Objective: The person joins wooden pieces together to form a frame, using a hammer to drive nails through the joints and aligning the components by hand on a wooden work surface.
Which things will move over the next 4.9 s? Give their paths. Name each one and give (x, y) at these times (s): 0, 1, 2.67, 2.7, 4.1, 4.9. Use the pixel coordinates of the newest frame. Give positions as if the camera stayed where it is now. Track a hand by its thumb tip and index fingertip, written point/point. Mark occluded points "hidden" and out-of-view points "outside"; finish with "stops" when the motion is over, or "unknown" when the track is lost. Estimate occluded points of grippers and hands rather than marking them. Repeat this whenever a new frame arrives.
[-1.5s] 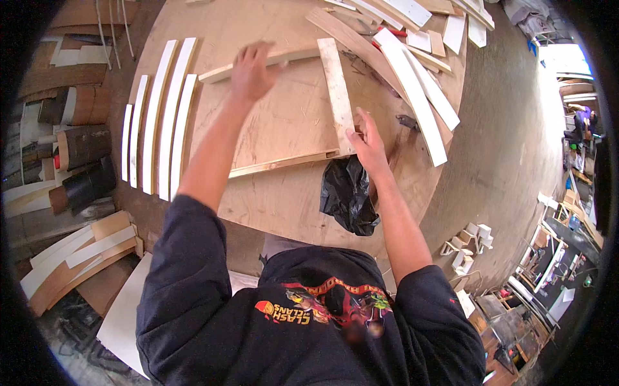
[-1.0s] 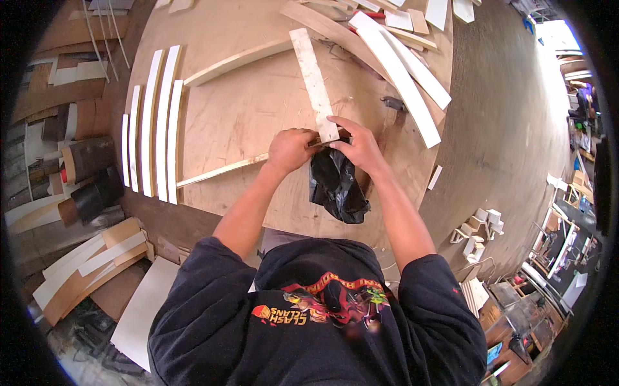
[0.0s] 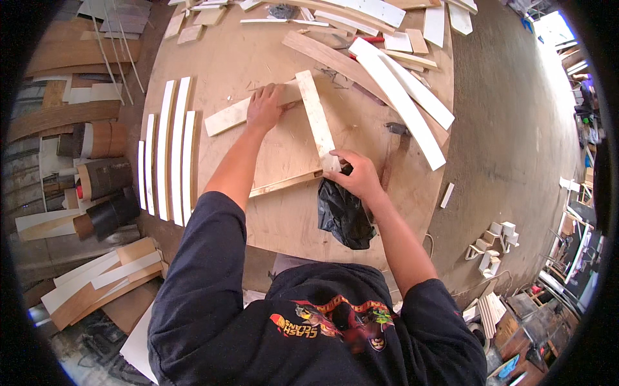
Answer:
left hand: (282, 106)/(281, 83) (278, 81)/(270, 88) (282, 106)/(274, 94) (285, 116)/(276, 104) (321, 172)/(324, 161) (317, 172)/(321, 161)
right hand: (326, 174)/(332, 151) (330, 160)/(337, 143) (331, 177)/(330, 152) (332, 177)/(331, 152) (345, 165)/(333, 148) (333, 172)/(346, 150)

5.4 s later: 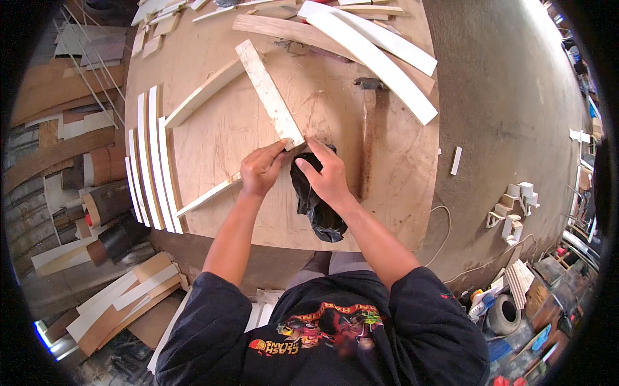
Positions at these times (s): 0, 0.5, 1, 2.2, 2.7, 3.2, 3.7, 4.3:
small metal nail: hidden hidden hidden (313, 62) (365, 111) (310, 133) (303, 132) (303, 133)
left hand: (283, 154)/(284, 141) (292, 153)/(291, 140) (295, 154)/(291, 142) (295, 158)/(293, 145) (292, 151)/(291, 140) (292, 147)/(290, 135) stops
right hand: (299, 161)/(309, 137) (303, 140)/(308, 128) (307, 85)/(311, 83) (311, 61)/(313, 60) (355, 127)/(353, 121) (317, 124)/(314, 123) (309, 128)/(307, 125) (316, 128)/(308, 127)

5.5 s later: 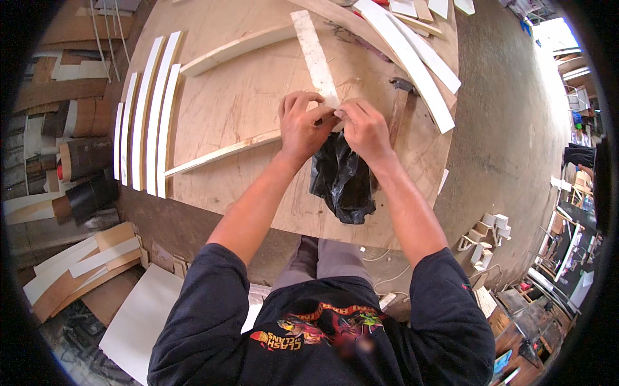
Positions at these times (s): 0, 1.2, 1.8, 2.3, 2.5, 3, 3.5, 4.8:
hammer with wooden handle: (396, 123) (393, 139) (366, 146) (372, 144) (362, 106) (349, 94) (360, 96) (373, 144)
right hand: (341, 113)/(342, 112) (393, 155)/(397, 138) (374, 169)/(372, 132) (370, 169)/(380, 153) (351, 127)/(367, 126) (341, 107)/(356, 115) (350, 105)/(362, 106) (371, 162)/(382, 126)

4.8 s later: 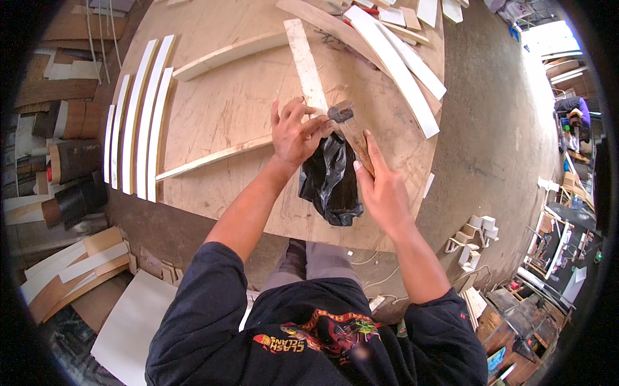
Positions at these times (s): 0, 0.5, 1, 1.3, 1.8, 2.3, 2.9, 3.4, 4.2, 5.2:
hammer with wooden handle: (361, 150) (365, 145) (367, 141) (364, 146) (366, 149) (366, 148) (360, 149) (369, 144) (375, 138) (342, 105)
left hand: (326, 127)/(327, 119) (328, 126)/(326, 120) (329, 130)/(327, 122) (328, 129)/(327, 121) (325, 132)/(327, 120) (327, 133)/(329, 120) (327, 132)/(329, 122) (329, 132)/(328, 121) (329, 134)/(327, 120) (310, 77)/(297, 81)
right hand: (359, 167)/(369, 132) (361, 162)/(376, 125) (365, 155)/(376, 120) (360, 162)/(371, 127) (363, 163)/(374, 131) (361, 163)/(375, 129) (360, 164)/(370, 130) (362, 161)/(378, 122) (363, 150)/(373, 151) (320, 112)/(328, 109)

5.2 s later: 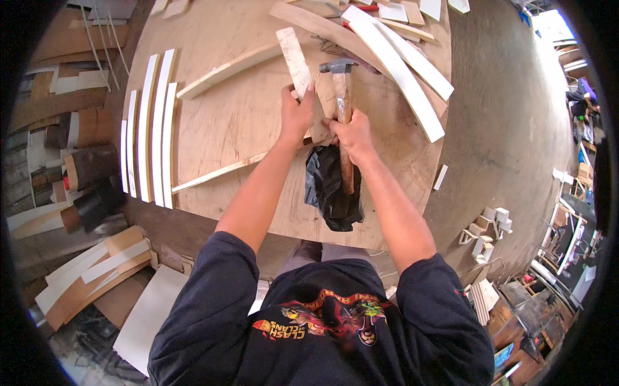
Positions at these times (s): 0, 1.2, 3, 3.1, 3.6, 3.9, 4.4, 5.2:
flat pale wooden plank: (301, 80) (302, 85) (318, 73) (318, 73) (319, 77) (315, 76) stops
hammer with wooden handle: (344, 112) (388, 177) (351, 174) (354, 173) (350, 171) (369, 179) (360, 183) (362, 172)
black plastic bag: (333, 187) (356, 200) (348, 200) stops
left hand: (311, 85)/(299, 88) (316, 87)/(307, 94) (332, 83)/(316, 90) (332, 83)/(316, 90) (332, 85)/(317, 92) (328, 83)/(313, 90) stops
right hand: (323, 120)/(331, 116) (381, 192)/(389, 190) (357, 200)/(371, 168) (357, 200)/(369, 168) (352, 192)/(364, 160) (351, 193)/(365, 159) (348, 198)/(366, 166) (354, 195)/(370, 164)

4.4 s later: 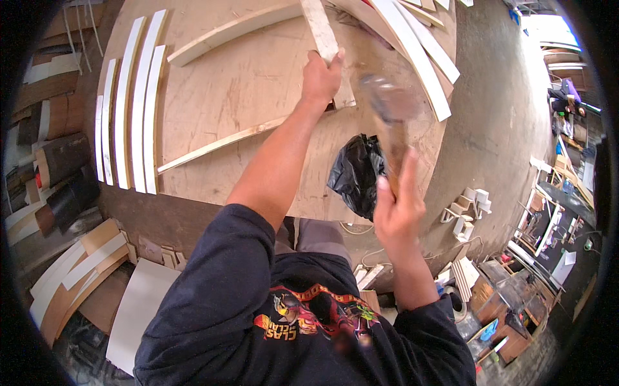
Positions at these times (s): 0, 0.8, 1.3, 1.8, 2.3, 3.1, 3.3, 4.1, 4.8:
flat pale wooden plank: (327, 45) (325, 44) (328, 50) (325, 49) (322, 51) (321, 22) (319, 24) (317, 25) (316, 33)
hammer with wooden handle: (396, 154) (389, 144) (348, 157) (356, 149) (364, 169) (393, 121) (377, 104) (369, 103) (395, 112)
left hand: (343, 54)/(321, 60) (342, 51)/(323, 60) (343, 56)/(324, 64) (340, 57)/(321, 63) (337, 57)/(320, 63) (332, 41)/(314, 34) (331, 44)/(315, 35) (328, 43)/(312, 32) (317, 44)/(310, 39)
right hand: (380, 171)/(405, 137) (380, 168)/(399, 136) (358, 181)/(363, 155) (360, 179)/(362, 155) (370, 192)/(376, 170) (396, 142)/(404, 121) (382, 125)/(386, 102) (370, 124)/(377, 100) (397, 131)/(404, 110)

